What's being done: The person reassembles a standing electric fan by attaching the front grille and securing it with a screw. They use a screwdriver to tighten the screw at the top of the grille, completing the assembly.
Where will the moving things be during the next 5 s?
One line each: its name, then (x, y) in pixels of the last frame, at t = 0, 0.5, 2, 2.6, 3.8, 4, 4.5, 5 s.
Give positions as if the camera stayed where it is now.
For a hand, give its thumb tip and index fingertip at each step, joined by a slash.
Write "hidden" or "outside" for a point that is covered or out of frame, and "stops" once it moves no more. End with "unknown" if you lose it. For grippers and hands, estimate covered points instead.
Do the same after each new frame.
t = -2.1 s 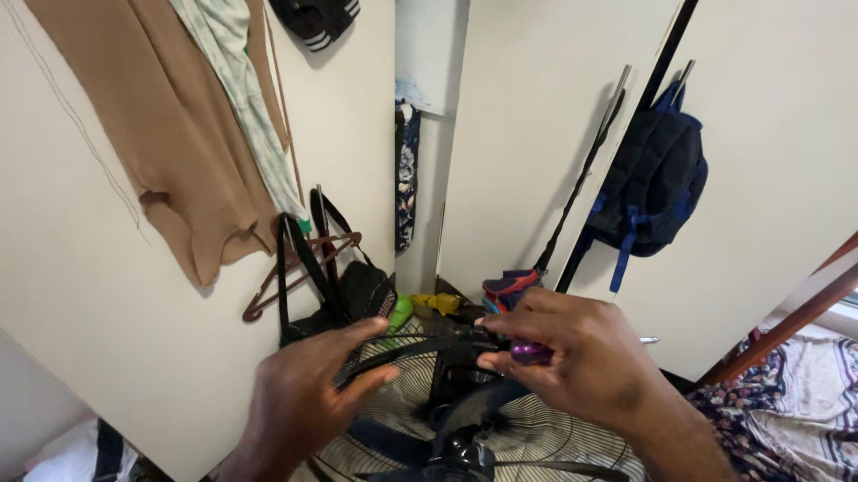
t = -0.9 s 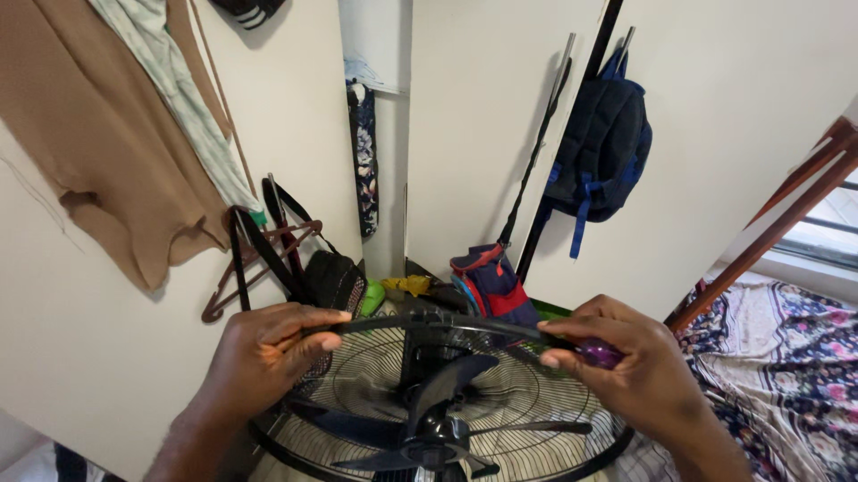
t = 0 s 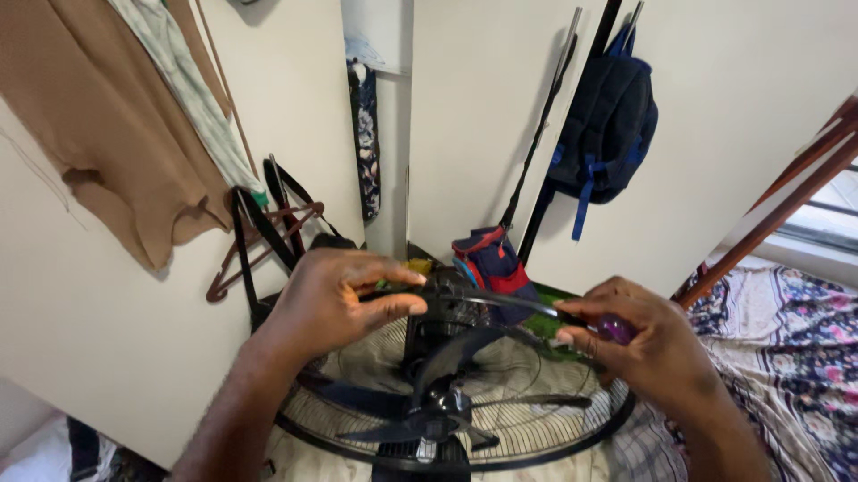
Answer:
purple-handled screwdriver: (617, 329) (611, 315) (582, 289) (559, 279) (548, 288) (551, 290) (546, 294) (548, 283)
left hand: (421, 311)/(418, 278) (414, 303)/(420, 267) (411, 323)/(419, 286) stops
right hand: (559, 334)/(559, 307) (560, 329)/(559, 301) (661, 238)/(607, 271) (612, 251)/(589, 263) (638, 265)/(600, 276) (640, 258)/(607, 289) (630, 268)/(597, 296) (628, 266)/(594, 284)

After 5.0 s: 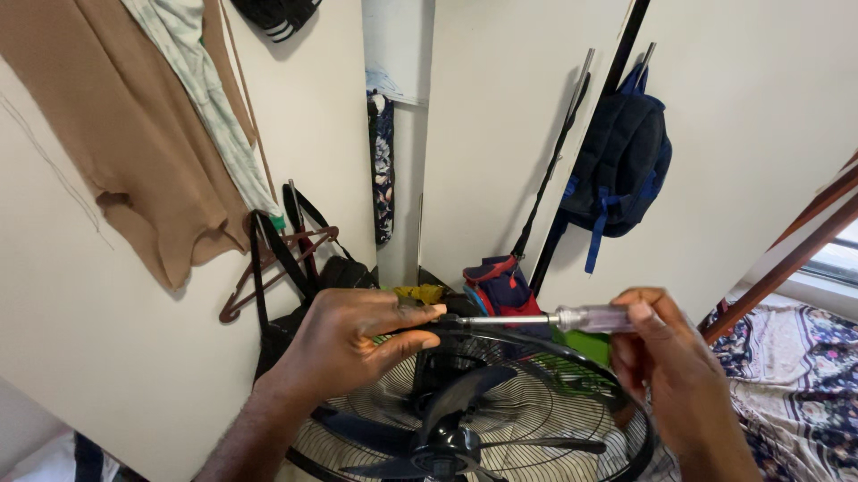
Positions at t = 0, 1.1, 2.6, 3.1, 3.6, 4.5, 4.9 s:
purple-handled screwdriver: (566, 319) (711, 338) (654, 428) (648, 457) (633, 481) outside outside
black fan front grille rim: (459, 415) (459, 422) (452, 408) (437, 385) (452, 386) (439, 371) (442, 368)
left hand: (434, 349)/(440, 311) (435, 351)/(440, 312) (363, 334)/(354, 306) (279, 357)/(266, 344) (280, 438)/(279, 427) outside (369, 481)/outside
right hand: (646, 306)/(611, 322) (685, 282)/(675, 293) (622, 408)/(631, 397) (624, 436)/(634, 429) (606, 463)/(613, 454) outside outside

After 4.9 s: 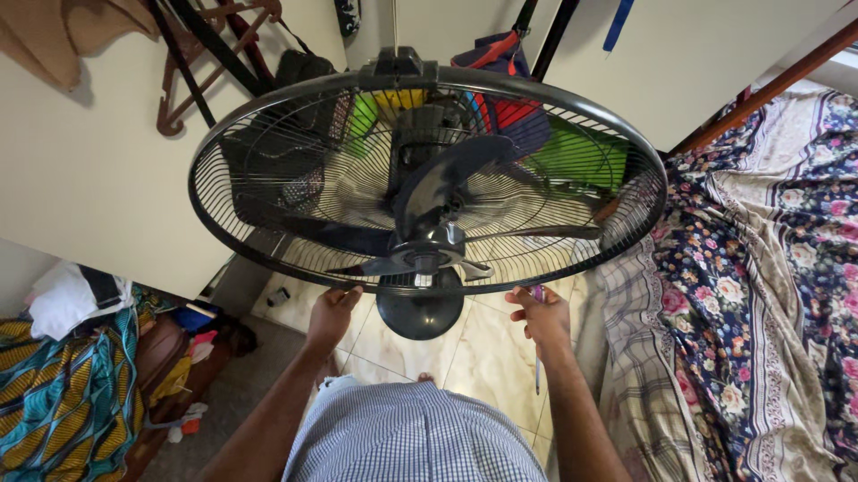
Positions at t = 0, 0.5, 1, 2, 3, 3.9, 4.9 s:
purple-handled screwdriver: (539, 297) (539, 293) (549, 290) (557, 289) (621, 278) (637, 138) (453, 100)
black fan front grille rim: (426, 183) (434, 182) (466, 186) (494, 189) (454, 199) (438, 221) (442, 218)
left hand: (360, 288)/(351, 310) (363, 286)/(360, 305) (366, 285)/(369, 281) (320, 282)/(315, 274) (309, 270)/(300, 277) (314, 266)/(309, 260) (319, 276)/(317, 283)
right hand: (517, 292)/(517, 292) (521, 289)/(519, 290) (527, 282)/(528, 278) (536, 284)/(535, 277) (594, 262)/(597, 279) (571, 123)/(581, 79) (409, 130)/(401, 69)

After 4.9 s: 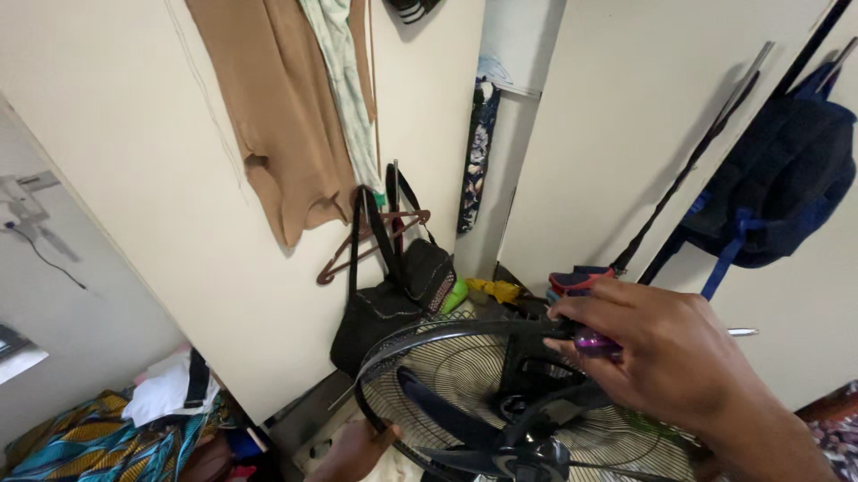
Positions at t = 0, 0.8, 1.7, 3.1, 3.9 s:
purple-handled screwdriver: (599, 344) (603, 341) (622, 362) outside outside
black fan front grille rim: (543, 415) (550, 420) (552, 435) (490, 381) (484, 377)
left hand: (398, 427)/(390, 432) (385, 410)/(367, 397) (360, 375)/(359, 365) (362, 394)/(363, 390) (366, 399)/(369, 397)
right hand: (561, 354)/(562, 311) (548, 355)/(562, 316) (573, 368)/(587, 327) outside outside

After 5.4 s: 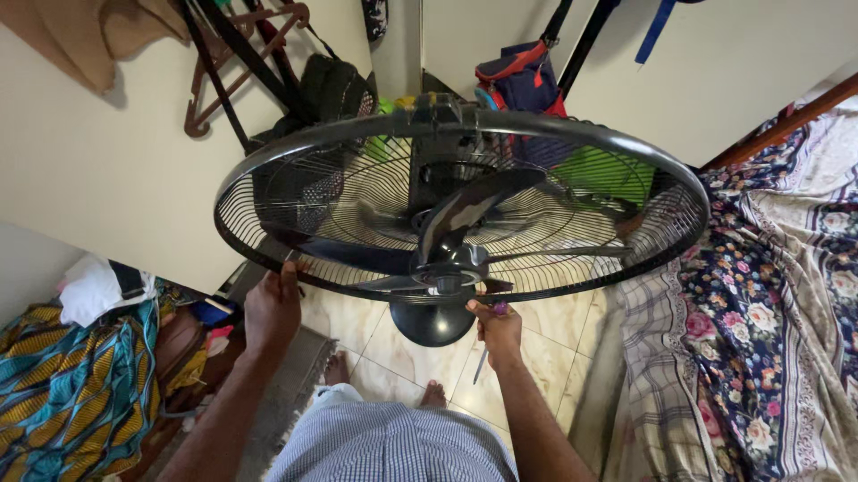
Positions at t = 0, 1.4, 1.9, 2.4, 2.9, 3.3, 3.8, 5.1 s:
purple-handled screwdriver: (497, 315) (486, 307) (477, 313) (476, 309) (476, 312) (461, 340) (439, 337) (613, 317)
black fan front grille rim: (460, 210) (499, 212) (497, 213) (491, 209) (508, 223) (515, 221) (514, 208) (472, 232)
left hand: (289, 264)/(294, 278) (294, 267)/(297, 263) (298, 268)/(295, 266) (299, 271)/(298, 266) (303, 273)/(300, 268) (307, 270)/(303, 267) stops
right hand: (468, 302)/(473, 300) (463, 299)/(464, 296) (462, 297)/(457, 302) (453, 299)/(454, 300) (459, 300)/(456, 300) (459, 301)/(456, 306) (441, 297)/(440, 302) (589, 298)/(590, 291)

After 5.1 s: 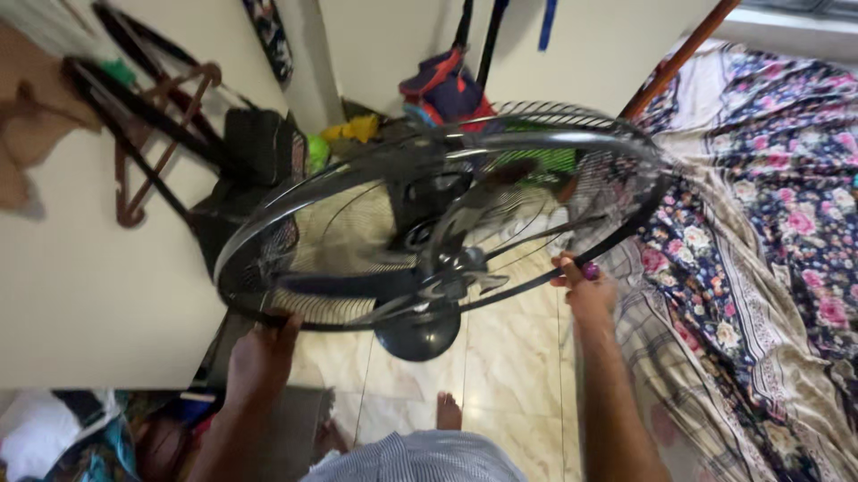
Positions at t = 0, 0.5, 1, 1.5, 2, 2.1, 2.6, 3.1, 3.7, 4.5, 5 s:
purple-handled screwdriver: (590, 272) (678, 190) (639, 114) (561, 130) (560, 138) (563, 148) (581, 169) (593, 280) (645, 244) (628, 270) (611, 262)
black fan front grille rim: (445, 234) (432, 257) (453, 222) (457, 222) (460, 248) (468, 248) (477, 267) (500, 339) (513, 330) (538, 342) (523, 342)
right hand: (565, 261)/(564, 255) (628, 184)/(639, 168) (572, 123)/(567, 90) (500, 130)/(499, 97) (496, 152)/(495, 115) (500, 158)/(498, 121) (519, 184)/(510, 140) (555, 294)/(515, 254) (729, 174)/(682, 201) (728, 200)/(661, 239) (668, 220)/(637, 242)

